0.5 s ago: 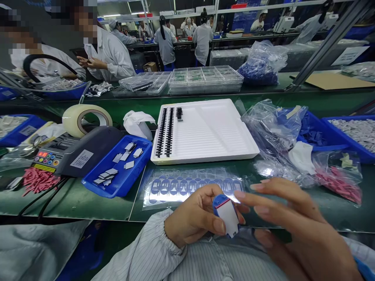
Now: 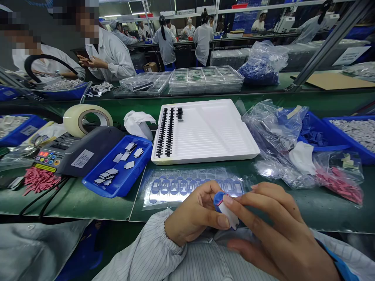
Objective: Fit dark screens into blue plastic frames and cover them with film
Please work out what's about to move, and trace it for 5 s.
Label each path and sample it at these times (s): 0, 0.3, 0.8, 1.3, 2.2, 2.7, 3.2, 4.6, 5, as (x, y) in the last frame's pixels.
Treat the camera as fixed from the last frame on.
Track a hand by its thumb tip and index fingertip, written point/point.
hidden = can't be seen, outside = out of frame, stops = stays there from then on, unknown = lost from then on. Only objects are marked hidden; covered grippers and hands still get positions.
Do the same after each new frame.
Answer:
blue plastic frame with screen and white backing: (226, 210) (229, 209) (234, 202) (225, 195) (206, 189) (187, 170) (197, 170) stops
left hand: (231, 226)/(220, 202) (240, 239)/(227, 202) (219, 187)/(238, 185) (207, 178)/(235, 188) (197, 178)/(213, 179) (180, 166)/(188, 165) (190, 167)/(199, 167) (191, 169)/(197, 170) (189, 168)/(196, 170)
right hand: (234, 237)/(227, 206) (237, 219)/(224, 203) (242, 189)/(231, 197) (239, 180)/(227, 200) (212, 176)/(222, 176) (213, 197)/(210, 181) (214, 196)/(210, 182) (205, 169)/(197, 165) (204, 171)/(197, 167)

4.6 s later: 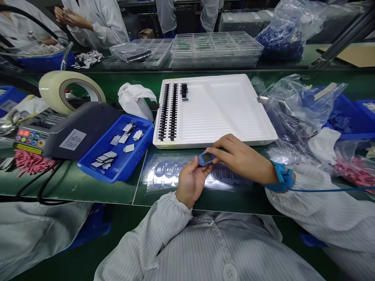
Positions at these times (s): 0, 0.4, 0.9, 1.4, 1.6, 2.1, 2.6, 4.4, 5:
blue plastic frame with screen and white backing: (206, 158) (205, 158) (205, 159) (217, 177) (224, 173) (217, 172) (220, 170) hidden hidden
dark rectangular screen: hidden hidden hidden hidden hidden hidden hidden (229, 111) (257, 178)
left hand: (198, 154)/(206, 156) (197, 153)/(205, 156) (196, 154)/(208, 153) (204, 183)/(218, 172) (212, 183)/(226, 168) (214, 171)/(208, 190) (212, 173)/(208, 190) (233, 111)/(220, 115) (272, 200)/(264, 157)
right hand: (215, 155)/(206, 151) (215, 157)/(206, 153) (212, 158)/(202, 154) (229, 169)/(227, 174) (234, 168)/(240, 176) (223, 161)/(231, 163) (229, 163)/(239, 167) (357, 146)/outside (260, 193)/(286, 184)

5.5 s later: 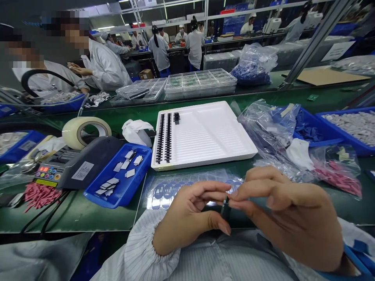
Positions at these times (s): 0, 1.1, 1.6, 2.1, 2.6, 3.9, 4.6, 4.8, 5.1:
dark rectangular screen: (225, 207) (225, 204) (223, 204) (225, 202) (226, 199) (220, 203) (224, 204) stops
left hand: (236, 230)/(232, 192) (235, 224)/(229, 204) (235, 219)/(226, 197) (237, 221)/(229, 197) (234, 210)/(226, 190) (215, 201)/(226, 184) (225, 225)/(221, 183) (227, 226)/(222, 183) (228, 223)/(222, 182)
right hand: (245, 198)/(277, 210) (242, 196)/(243, 211) (235, 203)/(232, 190) (240, 201)/(234, 198) (247, 213)/(289, 232) (229, 217)/(249, 192) (238, 199)/(264, 198) (238, 197)/(270, 203) (237, 195)/(267, 201)

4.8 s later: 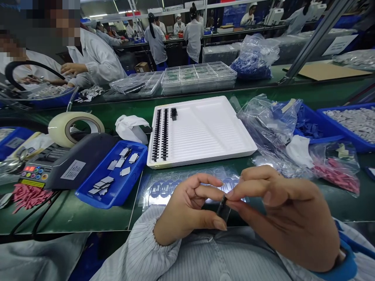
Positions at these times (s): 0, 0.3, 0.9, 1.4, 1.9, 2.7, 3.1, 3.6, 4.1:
dark rectangular screen: (223, 208) (224, 208) (222, 207) (222, 206) (205, 185) (246, 189) (276, 186) (278, 200) outside
left hand: (226, 232)/(221, 184) (227, 230)/(221, 184) (228, 230)/(219, 183) (226, 228)/(218, 183) (206, 190)/(206, 169) (250, 200)/(240, 159) (258, 202)/(229, 147) (272, 213)/(244, 150) outside/(349, 154)
right hand: (238, 201)/(275, 209) (237, 198)/(271, 207) (234, 200)/(258, 201) (239, 203)/(273, 214) (273, 167)/(287, 168) (258, 198)/(256, 176) (278, 199)/(337, 212) (287, 220)/(358, 235) outside

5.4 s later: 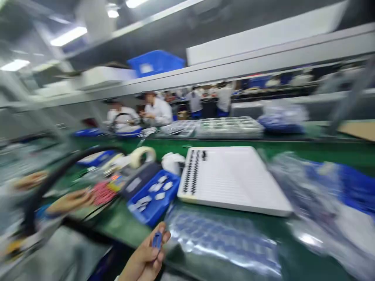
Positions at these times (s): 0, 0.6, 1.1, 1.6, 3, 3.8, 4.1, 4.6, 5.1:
dark rectangular screen: hidden hidden (93, 245) (38, 272) outside outside outside outside outside
blue plastic frame: (157, 240) (34, 278) (30, 275) outside outside outside outside outside outside
left hand: (159, 250)/(157, 228) (31, 259)/(46, 250) (28, 259)/(43, 250) outside outside outside outside outside outside

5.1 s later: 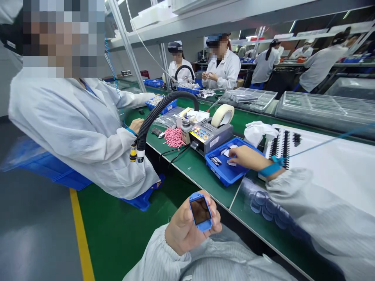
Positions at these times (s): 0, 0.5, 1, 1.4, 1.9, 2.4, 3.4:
dark rectangular screen: (200, 211) (204, 197) (212, 216) (217, 220) (224, 221) (228, 206) (300, 234)
blue plastic frame: (201, 212) (204, 197) (212, 219) (218, 223) (225, 224) (228, 206) (300, 235)
white backing panel: hidden (229, 165) (229, 199) (233, 204) (238, 206) (246, 199) (327, 233)
left hand: (188, 213)/(204, 204) (200, 195)/(212, 187) (201, 217)/(218, 208) (205, 223)/(222, 212) (216, 226)/(231, 213) (232, 200)/(232, 200) (282, 222)/(310, 233)
right hand: (225, 155)/(229, 156) (225, 164)/(223, 160) (225, 194)/(219, 195) (233, 193)/(226, 193) (242, 201)/(238, 195) outside outside

